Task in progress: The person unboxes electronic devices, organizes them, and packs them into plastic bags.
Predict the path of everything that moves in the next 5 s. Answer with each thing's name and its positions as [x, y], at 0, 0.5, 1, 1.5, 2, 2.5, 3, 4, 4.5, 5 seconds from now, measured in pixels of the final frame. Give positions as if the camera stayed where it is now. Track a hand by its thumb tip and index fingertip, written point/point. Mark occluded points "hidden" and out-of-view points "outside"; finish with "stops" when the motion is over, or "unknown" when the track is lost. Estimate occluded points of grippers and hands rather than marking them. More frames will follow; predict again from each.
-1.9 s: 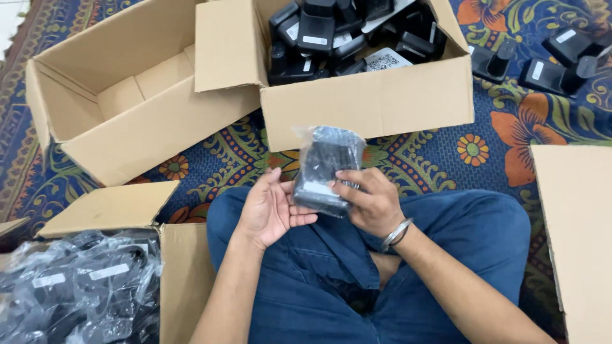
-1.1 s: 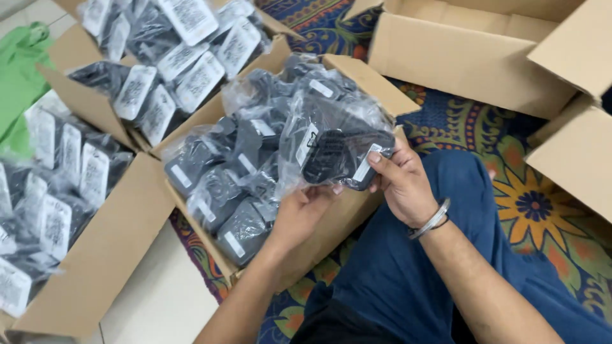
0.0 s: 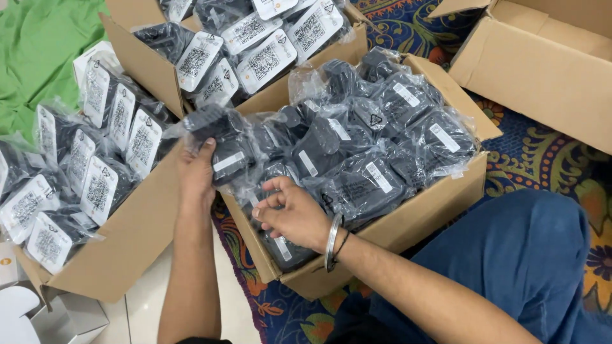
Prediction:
black QR device in a clear bag: [220, 145] [237, 152] [245, 144] hidden hidden hidden hidden hidden hidden hidden
left hand: [215, 142]/[214, 134] [236, 152]/[216, 149] [267, 147]/[244, 133] outside outside outside outside outside outside outside
right hand: [257, 213]/[265, 189] [265, 216]/[266, 195] [306, 154]/[303, 147] outside outside outside outside outside outside outside

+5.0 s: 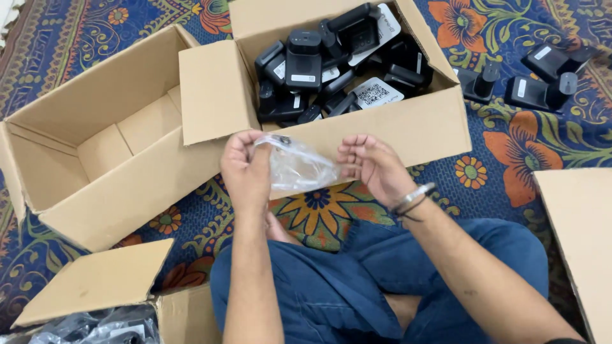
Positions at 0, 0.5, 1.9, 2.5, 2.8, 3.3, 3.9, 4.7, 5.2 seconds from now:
black QR stand device: [303, 62] [304, 66] [385, 185] [356, 211] [367, 202] [364, 197] [371, 195] [376, 229] [373, 226]
clear plastic bag: [295, 164] [252, 144] [345, 204] [329, 185] [336, 198] [324, 198] [336, 186] [372, 224] [370, 220]
left hand: [272, 146]/[271, 141] [225, 132]/[220, 138] [338, 178]/[345, 181] [328, 182]/[330, 174] [338, 195]/[331, 187] [371, 208]/[366, 205] [353, 205]/[345, 203] [365, 205]/[369, 209] [332, 222]/[331, 214]
right hand: [360, 147]/[349, 142] [297, 76]/[301, 93] [392, 207]/[401, 183] [384, 227]/[361, 206] [393, 219]/[379, 192] [389, 227]/[384, 193] [381, 215]/[386, 216] [382, 245]/[378, 221] [399, 203]/[395, 197]

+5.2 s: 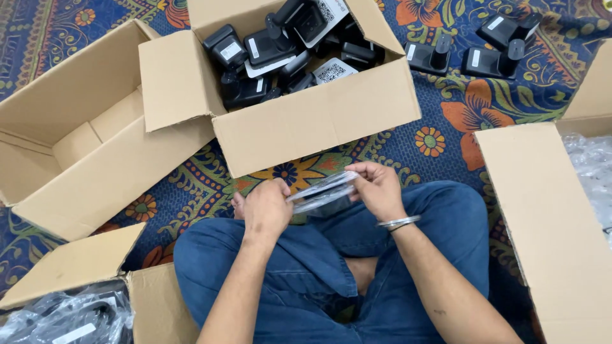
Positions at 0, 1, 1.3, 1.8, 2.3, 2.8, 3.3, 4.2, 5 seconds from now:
black QR stand device: [323, 198] [314, 201] [313, 193] [312, 183] [171, 242] outside outside outside outside
clear plastic bag: [323, 194] [314, 202] [313, 197] [307, 183] [162, 241] outside outside outside outside
left hand: [287, 198]/[286, 190] [299, 209]/[295, 204] [304, 196]/[289, 188] [293, 202]/[303, 198] [188, 258]/[181, 240] outside outside outside outside
right hand: [350, 175]/[346, 170] [328, 203]/[335, 182] [324, 191]/[312, 169] [331, 194]/[318, 177] [212, 270]/[189, 219] outside outside outside outside

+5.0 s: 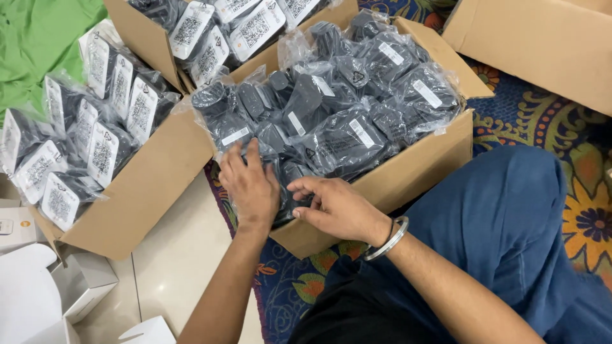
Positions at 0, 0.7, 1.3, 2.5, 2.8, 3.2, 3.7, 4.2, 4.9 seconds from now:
left hand: [269, 170]/[254, 141] [264, 179]/[241, 162] [281, 210]/[238, 193] outside outside outside outside outside outside
right hand: [297, 213]/[291, 189] [307, 214]/[299, 192] [331, 205]/[325, 189] outside outside outside outside outside outside

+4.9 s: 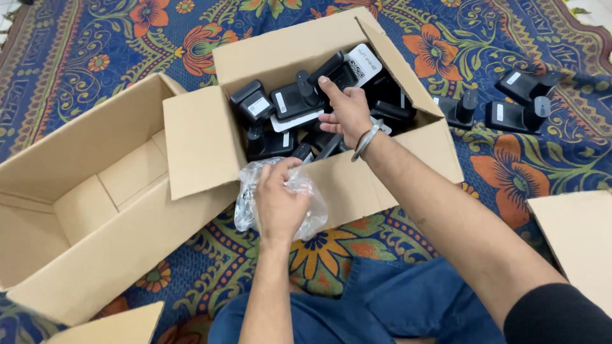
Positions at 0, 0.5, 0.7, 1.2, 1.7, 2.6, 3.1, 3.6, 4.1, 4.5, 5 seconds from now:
black QR stand device: [335, 76] [333, 85] [338, 105] [355, 228] [350, 235] [357, 207] [358, 192] [342, 174] [331, 181] [332, 192] [356, 232]
clear plastic bag: [279, 199] [288, 184] [282, 188] [310, 226] [307, 214] [366, 216] [369, 213] [345, 193] [335, 203] [339, 216] [365, 258]
left hand: [297, 186]/[292, 164] [294, 164]/[288, 162] [287, 165]/[281, 164] [312, 206]/[316, 201] [335, 224]/[332, 215] [387, 271]/[382, 250] [378, 244]/[367, 241] [355, 227]/[353, 229] [337, 221]/[345, 215] [337, 228]/[340, 219] [366, 259]/[368, 249]
right hand: [324, 79]/[340, 92] [337, 78]/[342, 82] [371, 112]/[359, 107] [398, 242]/[372, 230] [378, 239]/[368, 231] [382, 241]/[374, 222] [379, 239]/[372, 217] [354, 217]/[352, 198] [355, 231]/[355, 222] [382, 234]/[383, 227] [381, 260]/[374, 260]

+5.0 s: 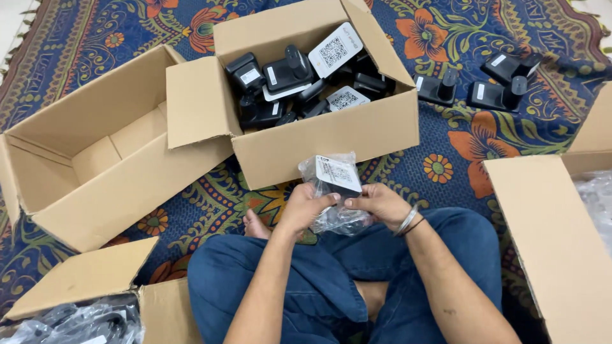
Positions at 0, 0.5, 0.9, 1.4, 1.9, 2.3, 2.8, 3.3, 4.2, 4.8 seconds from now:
black QR stand device: [336, 183] [331, 216] [320, 218] [328, 220] [325, 207] [316, 205] [327, 206] [328, 212] [312, 205] outside
clear plastic bag: [335, 194] [331, 210] [322, 212] [328, 213] [326, 203] [315, 203] [326, 200] [328, 208] [312, 205] outside
left hand: [337, 197]/[340, 190] [319, 193]/[314, 200] [309, 192]/[308, 194] [314, 217]/[319, 188] [311, 182]/[315, 182] [290, 181]/[294, 181] [312, 203]/[310, 180] [314, 198]/[305, 193] [295, 196]/[288, 192] outside
right hand: [350, 200]/[345, 202] [359, 189]/[358, 197] [340, 225]/[341, 168] [346, 205]/[350, 198] [348, 198]/[341, 178] [356, 192]/[358, 174] [345, 195]/[343, 194] [337, 191]/[342, 193] [352, 214]/[339, 180] outside

